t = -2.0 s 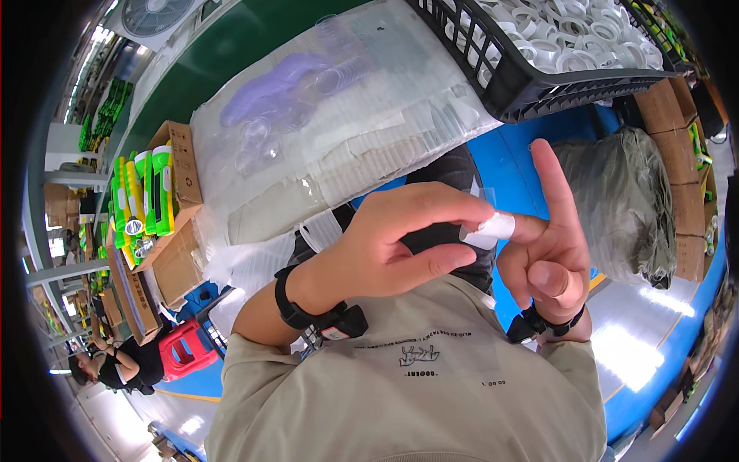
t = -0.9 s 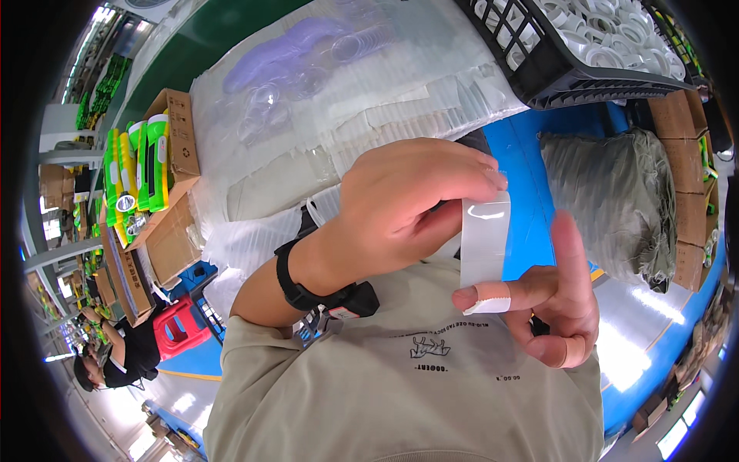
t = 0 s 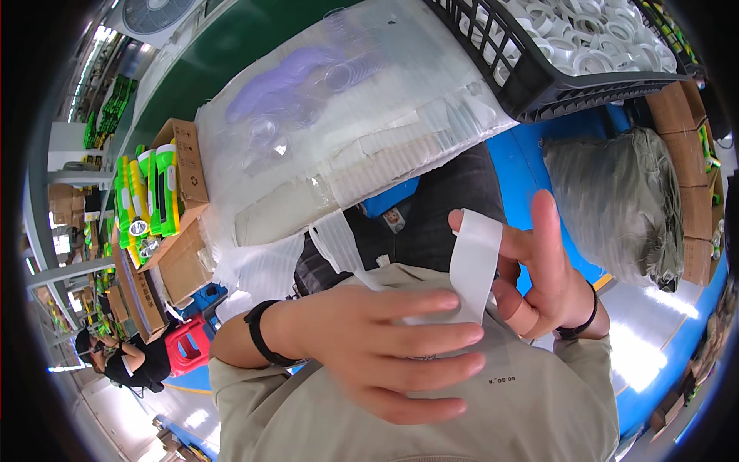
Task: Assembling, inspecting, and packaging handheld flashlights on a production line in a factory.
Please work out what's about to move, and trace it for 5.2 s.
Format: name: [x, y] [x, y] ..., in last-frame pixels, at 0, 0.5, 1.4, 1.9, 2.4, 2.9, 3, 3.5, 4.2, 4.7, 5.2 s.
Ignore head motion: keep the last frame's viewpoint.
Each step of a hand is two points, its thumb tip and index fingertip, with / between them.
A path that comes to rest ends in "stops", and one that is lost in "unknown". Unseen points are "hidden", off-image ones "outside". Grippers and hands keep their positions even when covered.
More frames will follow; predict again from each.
white adhesive tape strip: [475, 256] [507, 271] [476, 208] [487, 197] [500, 199] [489, 238] [481, 254] [457, 259] [458, 245] [468, 220] [498, 212]
clear tape backing film: [468, 246] [468, 256] [446, 195] hidden hidden hidden [472, 201] [489, 274] hidden hidden hidden
left hand: [434, 372]/[465, 386] [469, 257]/[474, 236] [434, 216]/[452, 152] [461, 238]/[446, 233] [468, 234]/[456, 234] [467, 220]/[484, 191] [472, 222]/[495, 191] [496, 212]/[513, 183] [361, 314]/[354, 311] [475, 250]/[481, 205] [484, 261]/[456, 254]
right hand: [508, 283]/[544, 173] [519, 297]/[573, 158] [553, 304]/[538, 117] [580, 267]/[556, 98] [601, 269]/[575, 94] [570, 338]/[539, 144] [554, 352]/[529, 157] [494, 339]/[452, 353] [495, 258]/[486, 252] [495, 246]/[497, 244] [507, 239]/[492, 237]

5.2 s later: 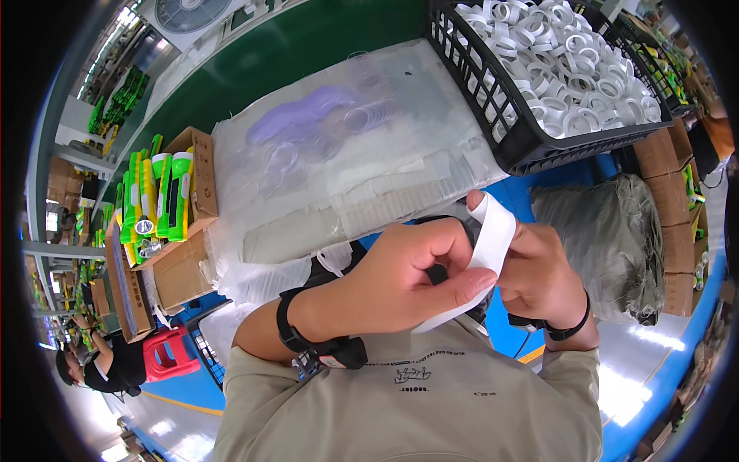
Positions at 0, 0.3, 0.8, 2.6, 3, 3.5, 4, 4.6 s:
white adhesive tape strip: [490, 248] [488, 249] [481, 255] [562, 274] [553, 297] [642, 272] [612, 299] [548, 296]
clear tape backing film: hidden [465, 213] [447, 218] [586, 134] hidden hidden hidden hidden
left hand: [478, 286]/[456, 280] [480, 273]/[462, 264] [467, 273]/[472, 226] [583, 140]/[583, 130] [571, 116]/[574, 106] [645, 286]/[641, 266] [588, 312]/[570, 300] [524, 264]/[555, 228]
right hand: [495, 272]/[483, 269] [505, 291]/[499, 298] [517, 305]/[486, 320] [549, 280]/[559, 272] [546, 303]/[552, 292] [664, 320]/[653, 264] [683, 373]/[681, 247] [653, 442]/[654, 208]

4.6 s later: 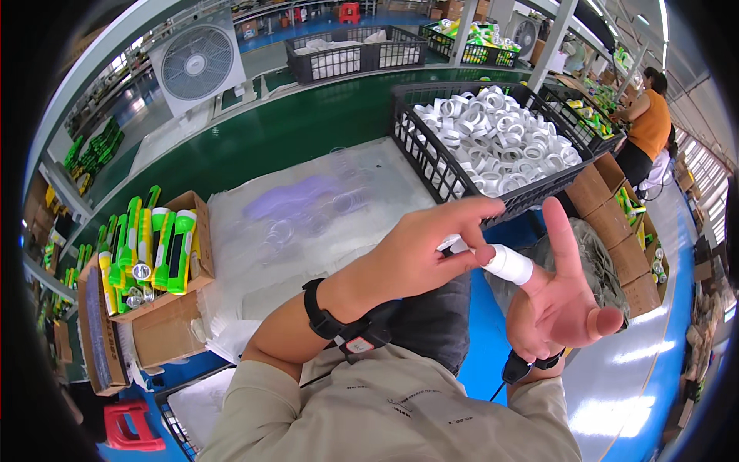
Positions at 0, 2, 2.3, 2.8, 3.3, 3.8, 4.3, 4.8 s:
white adhesive tape strip: [503, 262] [404, 248] [404, 244] [401, 233] [420, 182] [416, 177] [402, 166] [384, 223]
left hand: [485, 258]/[496, 228] [411, 295]/[414, 271] [409, 304]/[407, 285] [402, 294]/[410, 284] [383, 276]/[398, 266] [412, 217]/[410, 213] [397, 207]/[394, 198] [354, 227]/[358, 202]
right hand: [627, 306]/[546, 198] [425, 289]/[425, 205] [429, 273]/[430, 190] [432, 241]/[423, 180] [457, 219]/[454, 141] [469, 205]/[433, 122] [470, 167]/[410, 104] [464, 240]/[392, 147]

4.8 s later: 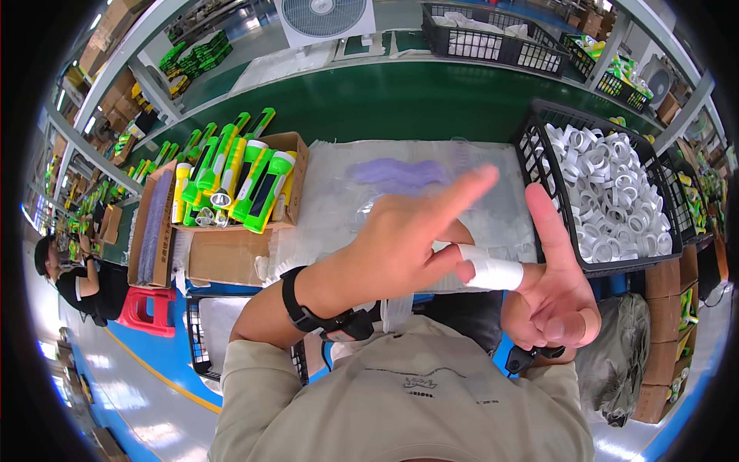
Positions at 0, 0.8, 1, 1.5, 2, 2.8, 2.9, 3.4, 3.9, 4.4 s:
white adhesive tape strip: [490, 270] [459, 291] [464, 282] [461, 248] [471, 266] [473, 258] [468, 258] [503, 221] [516, 243] [453, 213]
left hand: [459, 255]/[474, 236] [450, 216]/[438, 293] [447, 214]/[433, 302] [456, 228]/[464, 230] [444, 264]/[461, 247] [445, 269]/[458, 256] [440, 264]/[453, 255] [482, 222]/[455, 127] [508, 263]/[532, 202] [413, 152]/[472, 194]
right hand: [549, 332]/[527, 193] [481, 338]/[487, 264] [484, 333]/[490, 265] [472, 308]/[474, 242] [481, 309]/[482, 218] [515, 295]/[479, 208] [515, 288]/[477, 209] [532, 298]/[551, 186] [594, 292]/[538, 179] [551, 246]/[484, 177]

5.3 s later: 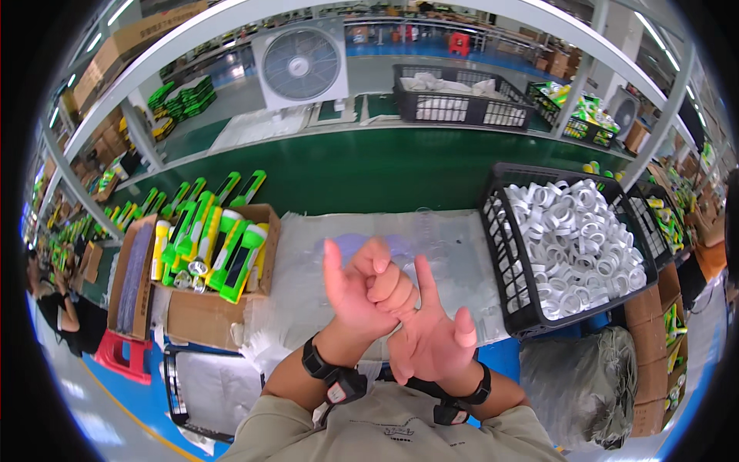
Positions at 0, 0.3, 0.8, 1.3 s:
white adhesive tape strip: [402, 279] [401, 272] [414, 279] [481, 285]
left hand: [317, 242]/[377, 272] [325, 244]/[380, 236] [403, 276]/[405, 277] [253, 206]/[244, 191]
right hand: [474, 313]/[418, 260] [448, 318]/[440, 243] [413, 327]/[417, 273] [498, 266]/[476, 251]

